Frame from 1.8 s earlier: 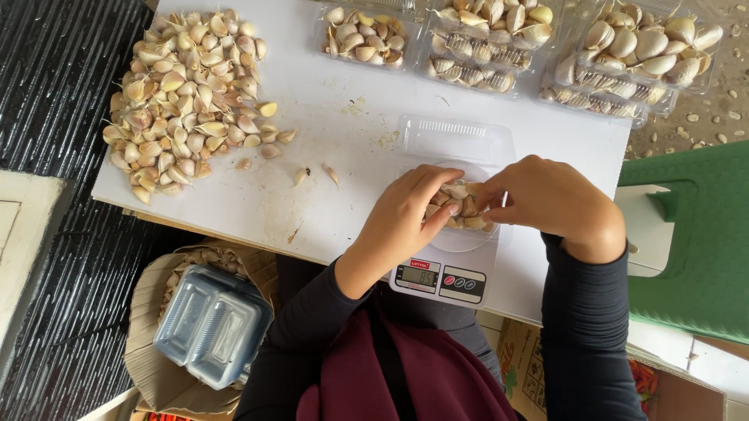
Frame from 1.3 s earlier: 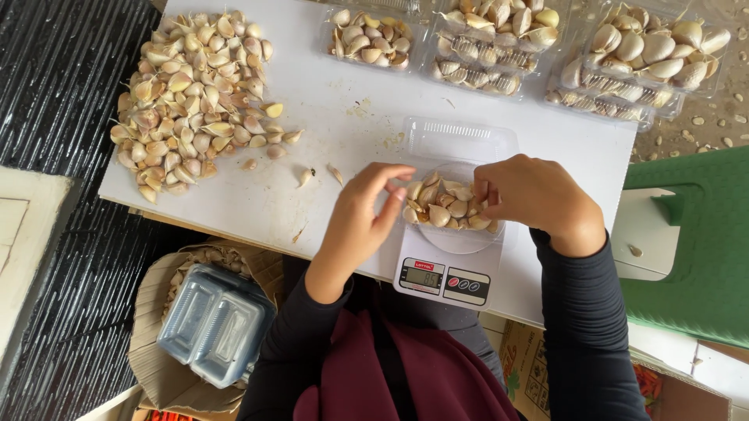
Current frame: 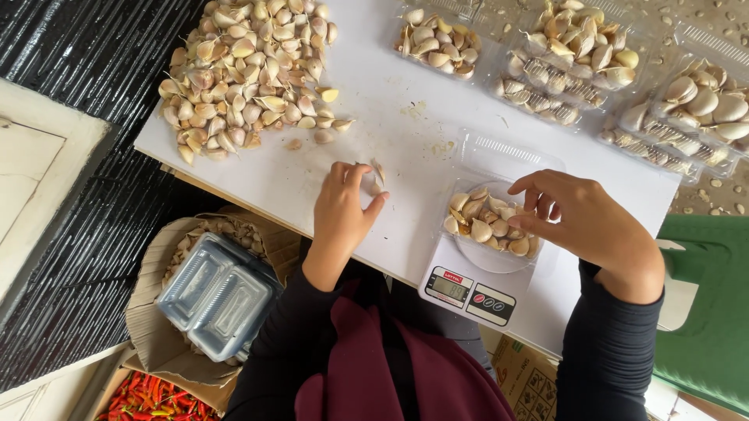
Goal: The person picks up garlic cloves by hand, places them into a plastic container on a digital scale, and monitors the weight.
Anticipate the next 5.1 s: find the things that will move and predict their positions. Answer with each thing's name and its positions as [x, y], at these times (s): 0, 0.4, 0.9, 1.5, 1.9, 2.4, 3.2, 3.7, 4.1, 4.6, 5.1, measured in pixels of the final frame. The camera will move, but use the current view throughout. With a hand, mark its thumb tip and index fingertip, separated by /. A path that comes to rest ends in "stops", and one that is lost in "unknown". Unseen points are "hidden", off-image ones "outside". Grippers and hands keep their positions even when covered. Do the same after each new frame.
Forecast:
slender garlic clove: [378, 171] [382, 179] [383, 190] [516, 220] hidden hidden hidden hidden hidden hidden hidden
pile of loose garlic cloves: [248, 76] [248, 76] [248, 76] [248, 76] [248, 76] [248, 76] [257, 65] [261, 69] [257, 77] [282, 90] [270, 96]
left hand: [383, 195]/[367, 173] [387, 189]/[388, 171] [391, 193]/[388, 191] [521, 229]/[522, 217] [408, 205]/[397, 175] [210, 124]/[143, 105] [228, 106]/[173, 90] [253, 118]/[195, 97] [334, 154]/[278, 119] [380, 175]/[342, 135] [207, 111]/[154, 100]
right hand: [514, 216]/[514, 202] [521, 220]/[521, 200] [534, 222]/[532, 201] [539, 234]/[537, 204] [521, 237]/[517, 211] [333, 179]/[344, 136] outside [296, 34]/[289, 20] [297, 82]/[287, 74] [357, 131]/[349, 119] [294, 42]/[287, 29]

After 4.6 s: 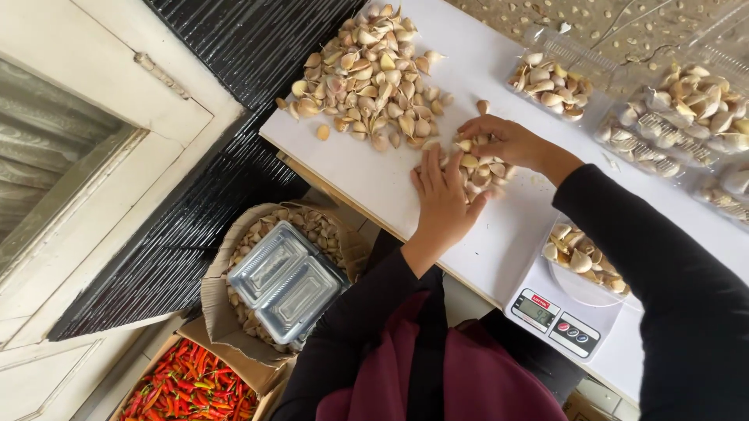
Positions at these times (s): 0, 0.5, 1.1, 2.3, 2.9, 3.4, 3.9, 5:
pile of loose garlic cloves: [404, 105] [398, 109] [381, 88] [429, 135] [443, 135] [452, 142] [459, 146] [445, 141]
left hand: [487, 195]/[460, 154] [344, 114]/[300, 97] [344, 88]/[296, 70] [434, 152]/[396, 107] [476, 177]/[474, 138] [502, 190]/[508, 166] [472, 204]/[440, 161] [464, 191]/[435, 152]
right hand: [472, 153]/[463, 141] [436, 67]/[429, 55] [355, 4]/outside [440, 119]/[435, 104] [485, 163]/[476, 144] [528, 189]/[515, 174] [528, 196]/[533, 162] [510, 197]/[494, 168]

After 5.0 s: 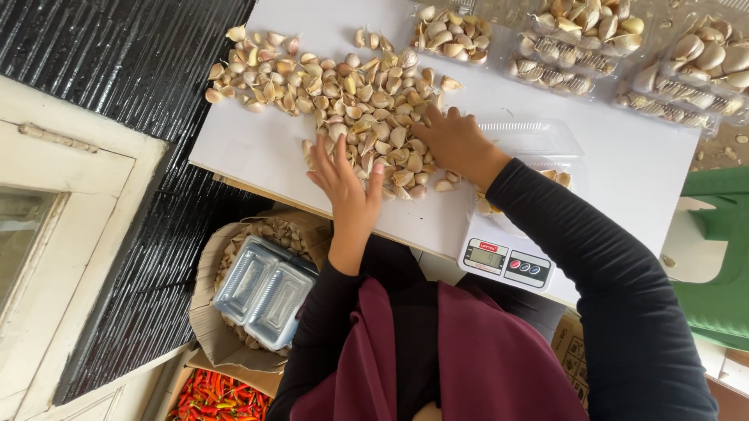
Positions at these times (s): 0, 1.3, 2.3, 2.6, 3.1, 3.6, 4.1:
plump garlic clove: hidden [470, 107] [548, 197] [562, 192] [580, 193] [582, 195] [586, 203]
left hand: [380, 163]/[342, 134] [483, 209]/[484, 172] [475, 193]/[478, 166] [498, 205]/[504, 188] [505, 195]/[496, 194] [490, 192]/[496, 192] [506, 203]/[500, 194]
right hand: [443, 153]/[420, 130] [462, 112]/[462, 110] [518, 191]/[521, 186] [534, 184]/[533, 177] [551, 181]/[560, 162] [554, 182]/[561, 167] [552, 189]/[561, 174]

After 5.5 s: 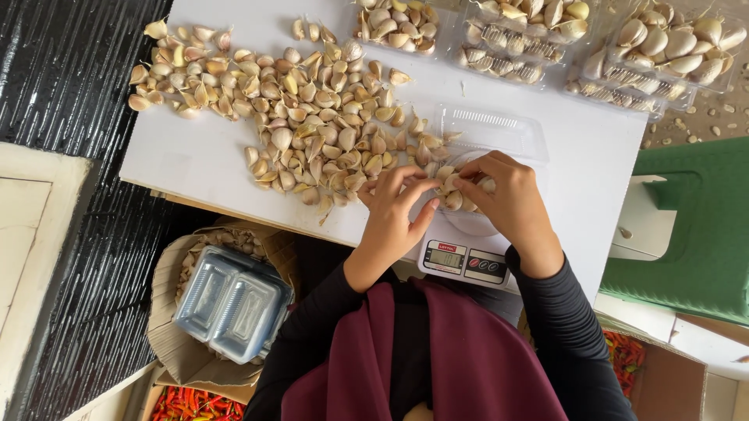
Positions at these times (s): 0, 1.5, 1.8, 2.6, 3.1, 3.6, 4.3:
plump garlic clove: [488, 185] hidden hidden hidden [506, 171] hidden hidden
left hand: [435, 198]/[438, 184] [439, 194]/[440, 171] [450, 191]/[454, 164] [453, 188]/[459, 168] [458, 191]/[469, 171] [454, 204]/[462, 185] [362, 186]/[361, 163]
right hand: [455, 181]/[462, 177] [454, 163]/[464, 161] [461, 158]/[466, 164] [473, 164]/[470, 160] [499, 183]/[493, 154] [484, 182]/[480, 170] [470, 175]/[464, 162]

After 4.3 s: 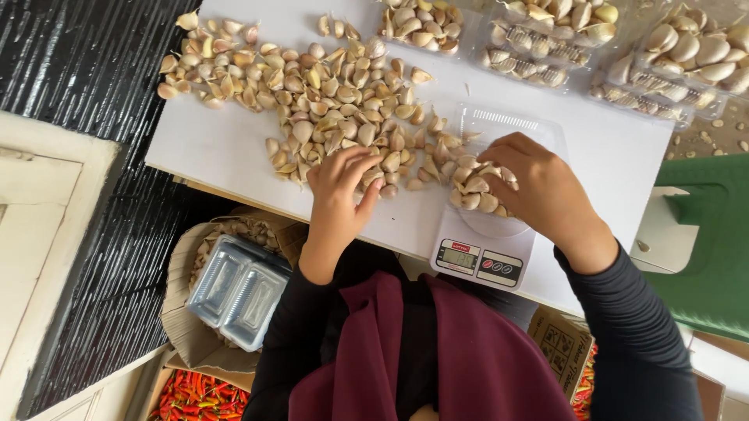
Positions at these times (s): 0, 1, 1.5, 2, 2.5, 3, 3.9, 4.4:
left hand: [379, 181]/[380, 158] [415, 208]/[418, 192] [429, 158]/[433, 140] [444, 152]/[485, 126] [451, 140]/[463, 146] [421, 172]/[439, 161] [429, 201]/[440, 187] [441, 181]/[449, 173]
right hand: [488, 175]/[483, 161] [437, 142]/[425, 126] [450, 133]/[452, 115] [503, 133]/[500, 101] [571, 207]/[581, 172] [549, 205]/[557, 181] [573, 217]/[595, 200] [560, 210]/[575, 179]

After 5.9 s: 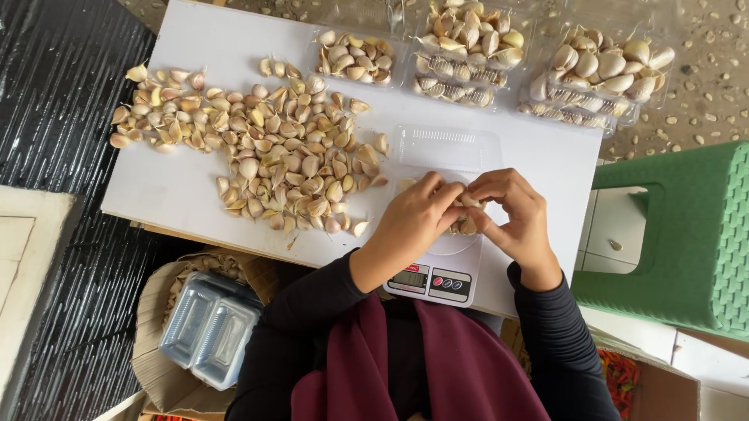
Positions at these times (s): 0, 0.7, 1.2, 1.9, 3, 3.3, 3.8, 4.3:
left hand: [460, 210]/[463, 190] [440, 195]/[446, 177] [443, 192]/[449, 185] [456, 201]/[458, 193] [425, 213]/[441, 187] [443, 213]/[454, 181] [466, 214]/[473, 180] [434, 200]/[436, 177]
right hand: [465, 209]/[474, 195] [476, 190]/[480, 189] [468, 192]/[476, 182] [468, 214]/[474, 206] [465, 217]/[460, 215] [460, 219]/[461, 196] [456, 215]/[455, 202] [468, 221]/[473, 219]

